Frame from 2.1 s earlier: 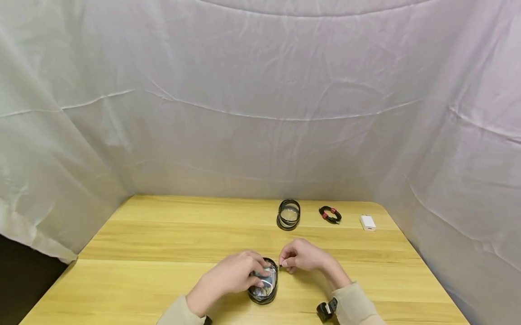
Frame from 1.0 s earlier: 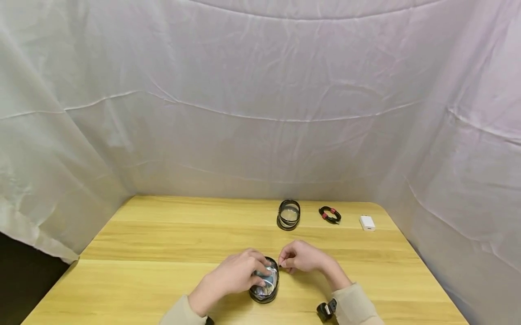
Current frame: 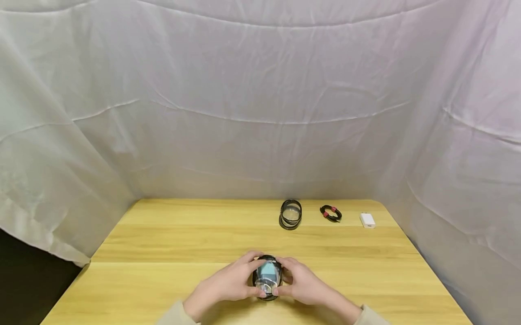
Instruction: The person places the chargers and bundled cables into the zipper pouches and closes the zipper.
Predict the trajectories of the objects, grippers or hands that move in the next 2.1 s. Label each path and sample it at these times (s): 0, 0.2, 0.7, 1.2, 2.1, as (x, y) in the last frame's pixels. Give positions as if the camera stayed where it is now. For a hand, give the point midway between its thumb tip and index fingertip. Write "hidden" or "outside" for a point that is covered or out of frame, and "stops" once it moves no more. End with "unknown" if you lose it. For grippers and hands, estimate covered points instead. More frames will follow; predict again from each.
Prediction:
clear black-trimmed zipper pouch with blue charger: (267, 277) (264, 275) (249, 258) (231, 238) (213, 227)
left hand: (269, 275) (266, 273) (250, 257) (230, 237) (209, 226)
right hand: (275, 273) (272, 271) (257, 254) (237, 235) (221, 223)

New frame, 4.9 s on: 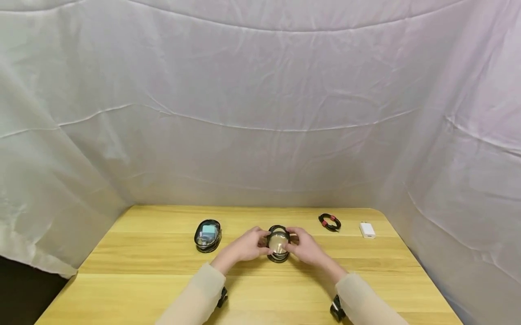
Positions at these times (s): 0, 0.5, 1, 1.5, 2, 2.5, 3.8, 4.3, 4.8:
clear black-trimmed zipper pouch: (278, 244) (273, 263) (272, 267) stops
coiled black cable with red ties: (330, 222) (330, 222) (330, 222) (330, 222) (330, 222) (329, 223) (321, 230) (314, 238) (307, 240)
left hand: (273, 242) (265, 263) (265, 267) (273, 260) (281, 263) (284, 267) (282, 266) stops
right hand: (286, 237) (279, 255) (279, 260) (296, 239) (318, 225) (325, 221) (316, 228) (311, 237) (304, 240)

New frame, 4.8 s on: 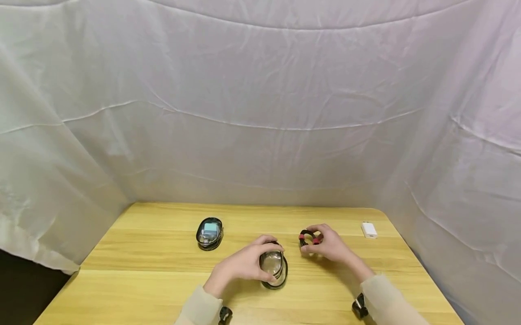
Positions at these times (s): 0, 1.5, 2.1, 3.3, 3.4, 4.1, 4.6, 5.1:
coiled black cable with red ties: (309, 239) (286, 266) (283, 270) (278, 271) stops
right hand: (306, 239) (282, 265) (286, 269) (284, 269) (284, 267) (312, 237) (346, 226) (365, 225)

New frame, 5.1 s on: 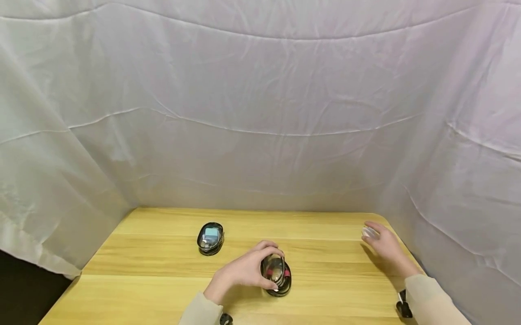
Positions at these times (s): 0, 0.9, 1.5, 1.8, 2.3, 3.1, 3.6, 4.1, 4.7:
white charger: (369, 233) (365, 238) (351, 240) (342, 238) (323, 244) (295, 267) (285, 269) (278, 271) (278, 271)
right hand: (365, 229) (363, 239) (349, 240) (340, 238) (322, 244) (293, 268) (284, 271) (280, 274) (292, 262)

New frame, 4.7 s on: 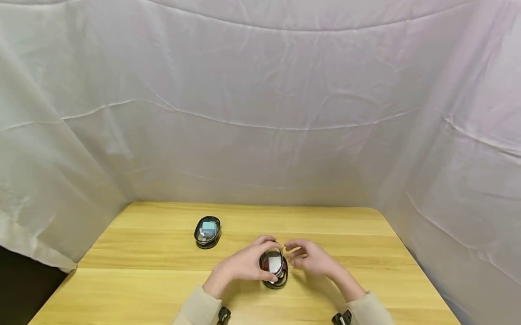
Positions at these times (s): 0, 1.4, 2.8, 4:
left hand: (282, 263) (282, 269) (273, 271) (265, 268)

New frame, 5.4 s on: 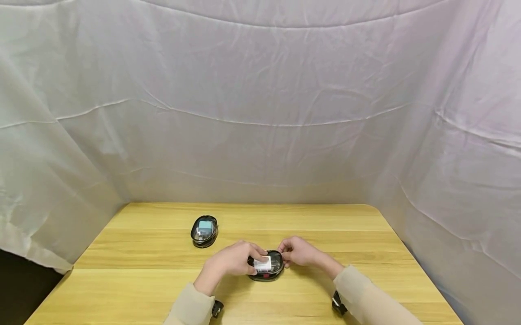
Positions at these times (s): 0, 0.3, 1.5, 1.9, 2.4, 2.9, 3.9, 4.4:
right hand: (281, 258) (282, 259) (286, 262) (287, 262) (289, 266) (290, 269) (285, 262) (286, 264)

